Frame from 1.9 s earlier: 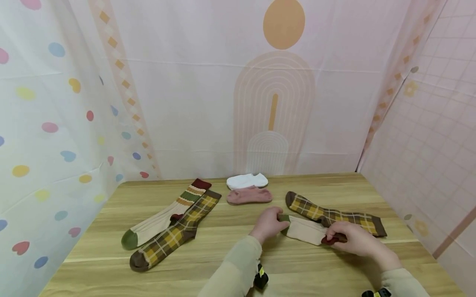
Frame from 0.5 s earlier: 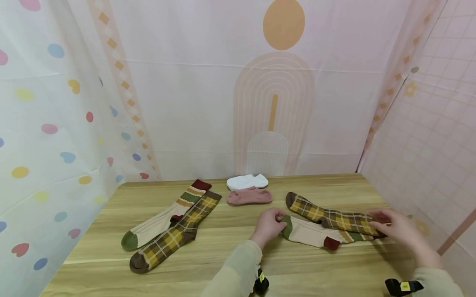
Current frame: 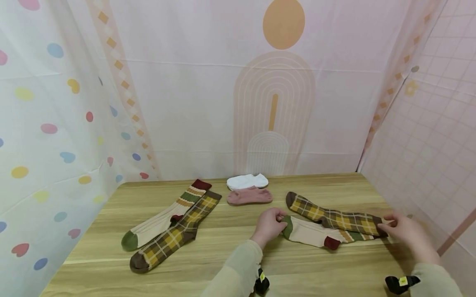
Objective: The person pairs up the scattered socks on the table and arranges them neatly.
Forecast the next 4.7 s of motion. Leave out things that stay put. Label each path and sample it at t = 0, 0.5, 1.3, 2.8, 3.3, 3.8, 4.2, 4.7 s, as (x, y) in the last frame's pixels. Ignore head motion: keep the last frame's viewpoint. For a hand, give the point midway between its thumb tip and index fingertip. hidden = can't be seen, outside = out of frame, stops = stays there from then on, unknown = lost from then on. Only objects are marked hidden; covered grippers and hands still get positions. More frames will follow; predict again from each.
cream striped sock with green toe: (330, 237) (331, 236) (333, 235) (334, 235) (334, 235) (328, 235) (312, 225) (296, 214)
left hand: (275, 219) (275, 220) (275, 221) (276, 222) (276, 222) (270, 216) (258, 205) (241, 196)
right hand: (368, 219) (369, 226) (361, 193) unknown

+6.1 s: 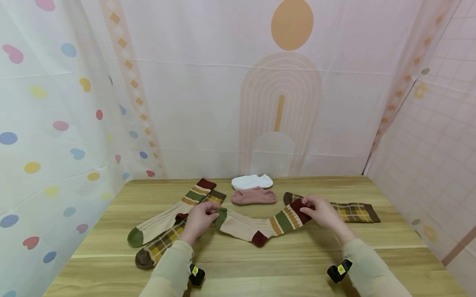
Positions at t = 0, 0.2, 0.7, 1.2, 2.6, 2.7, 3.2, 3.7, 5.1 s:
cream striped sock with green toe: (176, 212) (176, 212) (176, 212) (176, 212) (176, 212) (176, 212) (176, 212) (183, 207) (180, 198)
left hand: (210, 210) (209, 212) (208, 210) (208, 208) (189, 198) (187, 198) (177, 200) (173, 209) (165, 198)
right hand: (290, 206) (287, 207) (284, 207) (284, 206) (289, 195) (287, 195) (275, 196) (263, 199) (231, 204)

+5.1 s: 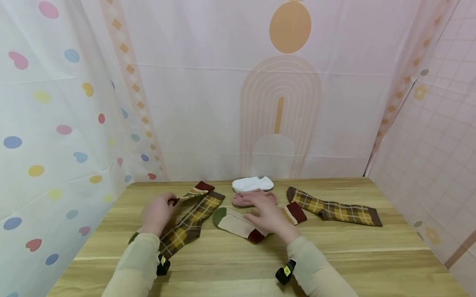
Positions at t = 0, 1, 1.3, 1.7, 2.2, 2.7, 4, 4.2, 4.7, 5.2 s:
cream striped sock with green toe: (178, 200) (170, 203) (170, 210) (177, 237) (186, 251) stops
left hand: (165, 200) (165, 205) (164, 215) (167, 241) (175, 260) (169, 252) (157, 232) stops
right hand: (232, 206) (228, 207) (227, 207) (225, 208) (218, 213) (211, 214) (204, 213) (202, 213) (196, 212) (183, 218)

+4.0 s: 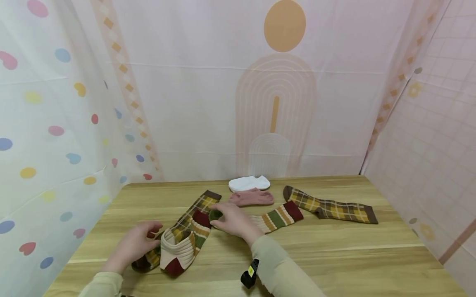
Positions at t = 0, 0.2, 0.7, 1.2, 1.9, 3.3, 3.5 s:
cream striped sock with green toe: (181, 252) (180, 251) (180, 251) (180, 253) (176, 258) (173, 227) hidden
left hand: (153, 233) (153, 235) (154, 235) (153, 235) (142, 227) (114, 207) unknown
right hand: (200, 214) (198, 213) (192, 213) (179, 219) (180, 226) (194, 205) unknown

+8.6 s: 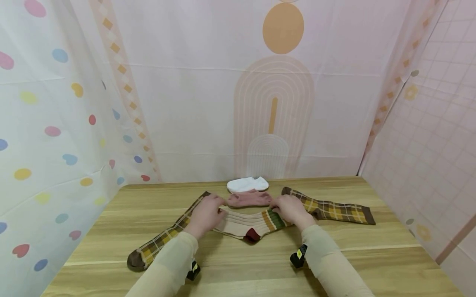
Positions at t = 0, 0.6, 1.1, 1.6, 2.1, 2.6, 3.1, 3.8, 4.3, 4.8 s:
brown and yellow plaid sock: (326, 210) (326, 210) (326, 210) (326, 210) (326, 210) (326, 210) (326, 210) (330, 210) (333, 212) (343, 214)
left hand: (217, 208) (240, 233) (241, 237) (237, 240) (234, 236) (235, 229) (231, 221) (233, 218) (241, 220) (246, 221)
right hand: (260, 209) (259, 207) (262, 216) (261, 222) (260, 217) (267, 211) (285, 205) (293, 208) (300, 209) (313, 213)

